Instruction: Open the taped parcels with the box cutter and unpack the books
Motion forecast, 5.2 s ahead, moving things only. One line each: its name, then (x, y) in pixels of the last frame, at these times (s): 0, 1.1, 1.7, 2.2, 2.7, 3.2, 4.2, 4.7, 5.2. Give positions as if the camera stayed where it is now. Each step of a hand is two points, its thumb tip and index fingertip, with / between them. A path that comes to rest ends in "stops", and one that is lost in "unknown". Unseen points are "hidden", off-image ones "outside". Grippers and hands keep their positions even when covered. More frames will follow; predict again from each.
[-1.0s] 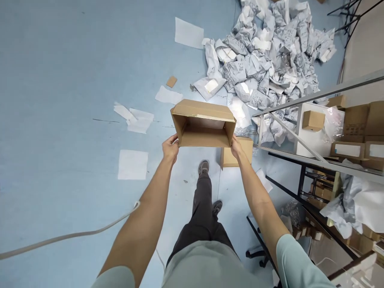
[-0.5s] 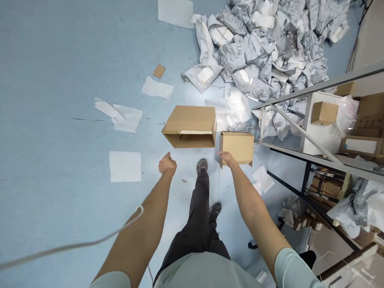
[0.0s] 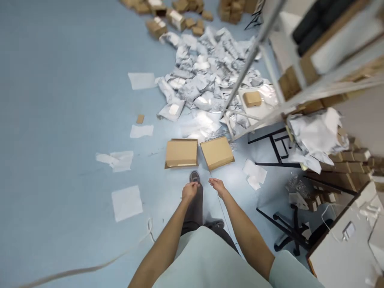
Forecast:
left hand: (201, 179)/(200, 182) outside outside outside outside outside outside/(343, 282) outside outside
right hand: (208, 176)/(207, 179) outside outside outside outside outside outside outside outside

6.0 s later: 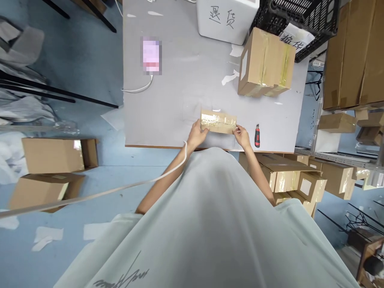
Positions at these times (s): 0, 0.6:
left hand: (208, 128)/(205, 120) (182, 163)/(188, 165)
right hand: (232, 129)/(233, 126) (228, 123)/(225, 120)

